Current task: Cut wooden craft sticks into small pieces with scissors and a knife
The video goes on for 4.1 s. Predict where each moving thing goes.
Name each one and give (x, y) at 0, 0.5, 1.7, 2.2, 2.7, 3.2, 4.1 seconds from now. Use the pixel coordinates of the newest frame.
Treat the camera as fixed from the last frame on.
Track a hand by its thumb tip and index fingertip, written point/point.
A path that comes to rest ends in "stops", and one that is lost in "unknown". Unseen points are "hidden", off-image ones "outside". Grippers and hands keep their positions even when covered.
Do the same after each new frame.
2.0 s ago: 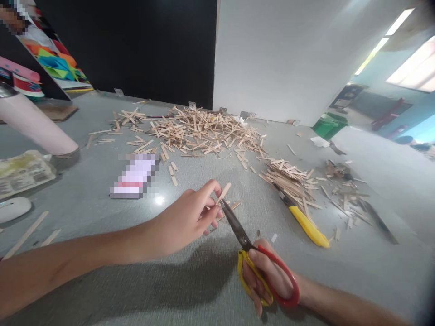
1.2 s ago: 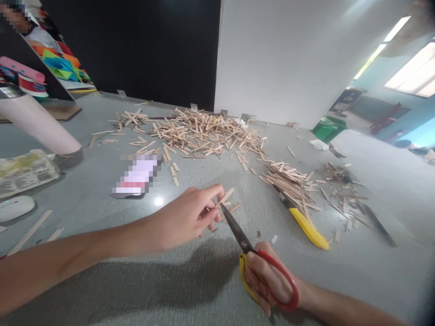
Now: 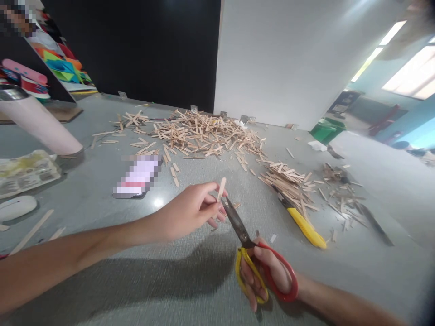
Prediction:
left hand: (230, 204)/(227, 202) (231, 207)/(230, 205) (230, 213)/(231, 210) (229, 210)/(229, 210) (226, 212)/(227, 211) (219, 213)/(221, 213) (220, 212)/(224, 210)
right hand: (252, 245)/(249, 286) (247, 248)/(252, 288) (243, 248)/(257, 293) (246, 252)/(244, 288) (241, 248)/(249, 289) (245, 244)/(256, 293) (252, 243)/(247, 287)

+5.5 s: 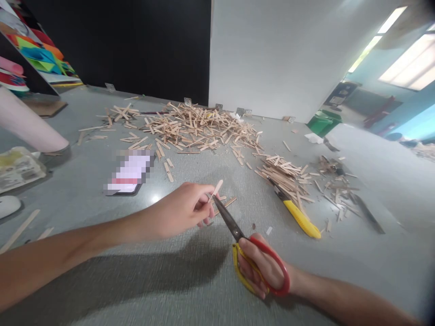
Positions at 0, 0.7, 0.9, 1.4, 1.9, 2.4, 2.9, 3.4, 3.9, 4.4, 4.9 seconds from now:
left hand: (216, 209)/(215, 212) (218, 198)/(213, 206) (219, 196)/(213, 207) (218, 194)/(210, 197) (213, 187)/(206, 201) (214, 190)/(205, 205) (217, 194)/(213, 205) (216, 196)/(213, 205) (217, 196)/(216, 202) (216, 193)/(213, 201) (217, 197)/(214, 200)
right hand: (237, 237)/(253, 281) (243, 236)/(241, 274) (241, 237)/(240, 274) (239, 238)/(240, 275) (238, 240)/(240, 276) (236, 244)/(243, 279) (239, 243)/(246, 281) (239, 240)/(246, 281) (236, 240)/(253, 281) (241, 232)/(252, 273) (246, 237)/(244, 278)

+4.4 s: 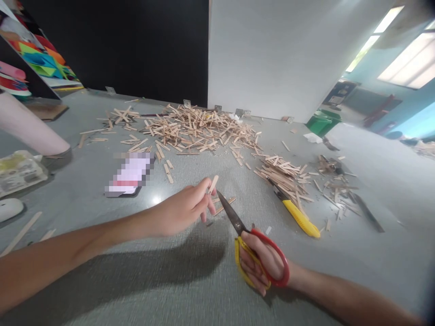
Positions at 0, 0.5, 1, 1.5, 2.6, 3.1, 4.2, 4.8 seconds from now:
short wooden craft stick: (213, 184) (212, 185) (213, 186) (214, 184) (216, 180) (216, 182) (223, 189) (224, 189)
left hand: (214, 194)/(212, 201) (216, 197)/(213, 200) (215, 199)/(213, 202) (217, 198)/(214, 203) (213, 184)/(210, 196) (208, 189)/(212, 198) (210, 196)/(212, 208) (212, 196)/(206, 207)
right hand: (240, 232)/(252, 272) (245, 236)/(243, 278) (235, 237)/(249, 278) (239, 241)/(243, 277) (236, 238)/(249, 279) (240, 240)/(250, 279) (247, 239)/(248, 277) (246, 232)/(251, 275)

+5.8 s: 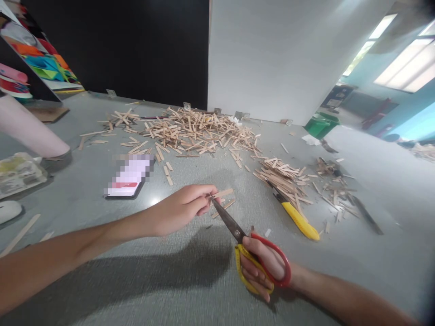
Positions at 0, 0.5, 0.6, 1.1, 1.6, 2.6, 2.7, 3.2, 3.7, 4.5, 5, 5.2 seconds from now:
scissors with red and yellow handles: (243, 240) (243, 239) (244, 237) (245, 231) (245, 232) (243, 234) stops
short wooden craft stick: (224, 193) (222, 190) (221, 187) (216, 182) (214, 188) (221, 196) (222, 197) (221, 195) (219, 195) (218, 191) (213, 185) (212, 183)
left hand: (211, 200)/(204, 212) (211, 196)/(203, 207) (210, 196)/(206, 206) (213, 186)/(215, 195) (215, 195)/(213, 199) (213, 197)/(215, 204) (215, 198)/(217, 204) (214, 199)/(215, 210) (214, 198)/(211, 204) (214, 196)/(215, 201) (209, 192)/(210, 194) (208, 191)/(210, 193)
right hand: (242, 236)/(252, 275) (242, 235)/(253, 274) (243, 232)/(254, 272) (245, 228)/(255, 267) (244, 227)/(252, 267) (244, 229)/(251, 271) (243, 228)/(250, 271) (243, 228)/(251, 270) (242, 230)/(253, 271) (243, 228)/(247, 270) (245, 229)/(248, 272) (247, 228)/(249, 272)

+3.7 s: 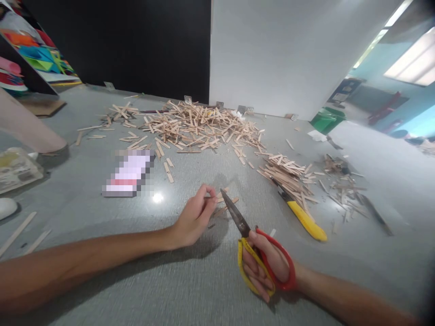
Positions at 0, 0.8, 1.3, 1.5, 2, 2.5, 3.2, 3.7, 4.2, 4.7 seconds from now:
scissors with red and yellow handles: (247, 235) (247, 235) (248, 236) (247, 235) (245, 237) (245, 240) (244, 245) (244, 250) (246, 244) (242, 243)
short wooden craft stick: (222, 193) (221, 189) (215, 183) (214, 181) (212, 181) (214, 185) (215, 188) (213, 193) (213, 187) (213, 187)
left hand: (217, 197)/(214, 202) (216, 194)/(217, 199) (211, 190)/(212, 192) (211, 190)/(213, 191) (213, 191)/(215, 190) (215, 198)/(218, 189) (214, 205)/(219, 192) (213, 212)/(219, 195) (212, 202)/(218, 190) (212, 203)/(217, 187)
right hand: (246, 231)/(258, 274) (247, 229)/(252, 272) (249, 229)/(253, 275) (252, 228)/(254, 274) (243, 233)/(248, 276) (241, 238)/(251, 283) (237, 247)/(252, 288) (233, 255)/(259, 292) (244, 245)/(253, 287) (238, 245)/(249, 285)

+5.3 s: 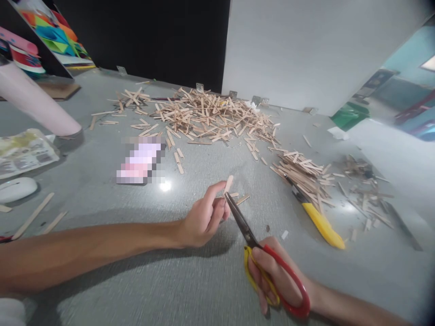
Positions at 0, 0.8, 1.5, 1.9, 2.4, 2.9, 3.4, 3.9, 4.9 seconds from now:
scissors with red and yellow handles: (254, 244) (252, 244) (256, 242) (255, 241) (254, 240) (256, 238) (255, 237) (253, 234) (253, 238)
left hand: (224, 202)/(231, 187) (225, 199)/(229, 196) (224, 196)/(233, 193) (222, 194)/(233, 190) (222, 194)/(234, 191) (223, 193)/(234, 188) (224, 194)/(234, 184) stops
right hand: (246, 245)/(259, 286) (248, 247)/(258, 283) (249, 242)/(266, 288) (256, 240)/(257, 281) (248, 239)/(260, 283) (251, 234)/(262, 280) (251, 234)/(261, 279) (247, 232)/(256, 272) (251, 234)/(258, 275)

